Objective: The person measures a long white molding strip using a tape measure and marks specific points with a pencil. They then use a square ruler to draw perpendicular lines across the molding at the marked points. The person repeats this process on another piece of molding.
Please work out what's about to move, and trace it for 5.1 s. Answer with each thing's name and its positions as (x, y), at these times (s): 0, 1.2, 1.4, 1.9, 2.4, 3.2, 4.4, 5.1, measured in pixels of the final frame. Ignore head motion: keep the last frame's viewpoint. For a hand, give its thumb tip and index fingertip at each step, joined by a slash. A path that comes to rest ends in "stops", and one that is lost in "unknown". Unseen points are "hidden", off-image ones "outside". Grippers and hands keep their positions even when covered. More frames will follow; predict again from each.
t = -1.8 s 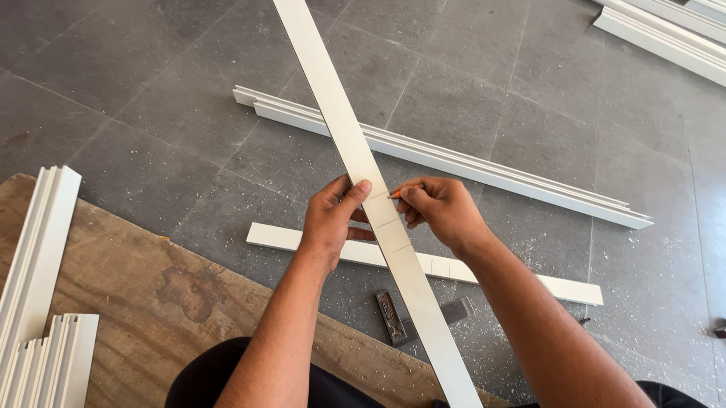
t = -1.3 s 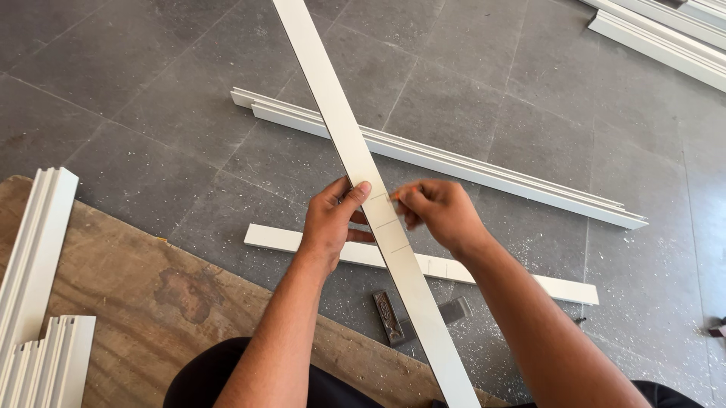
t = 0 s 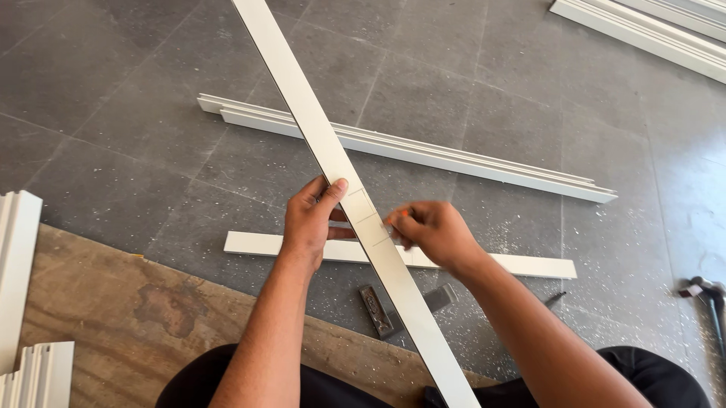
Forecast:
short orange pencil: (392, 222) (391, 199) (382, 201) (372, 193) (371, 193) (369, 188) (389, 236) (386, 232)
right hand: (396, 217)/(388, 224) (404, 198)/(386, 202) (392, 198)/(384, 199) (384, 187)/(375, 192) (380, 188)/(376, 194) (378, 182)/(374, 188) (399, 231)/(395, 232) (394, 228)/(392, 230)

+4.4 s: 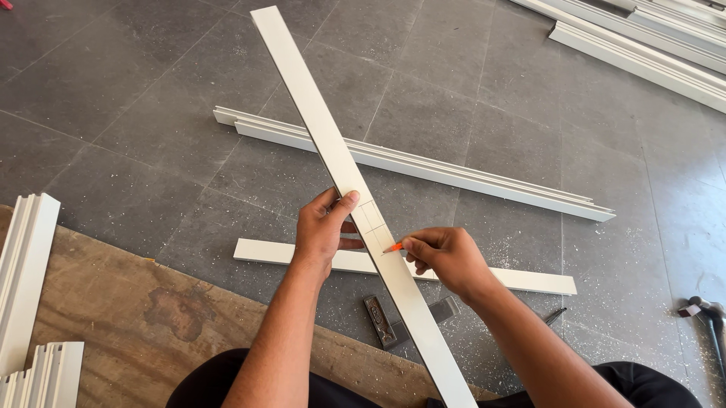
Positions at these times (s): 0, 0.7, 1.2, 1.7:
long white molding strip: (374, 229) (373, 229) (374, 227) (342, 207)
short orange pencil: (396, 247) (393, 244) (433, 219) hidden
left hand: (356, 193)/(358, 189) (356, 194)/(357, 189) (353, 188)/(356, 179) (306, 177)/(314, 169)
right hand: (406, 243)/(402, 244) (401, 240)/(399, 242) (450, 220)/(433, 214) (395, 265)/(395, 248)

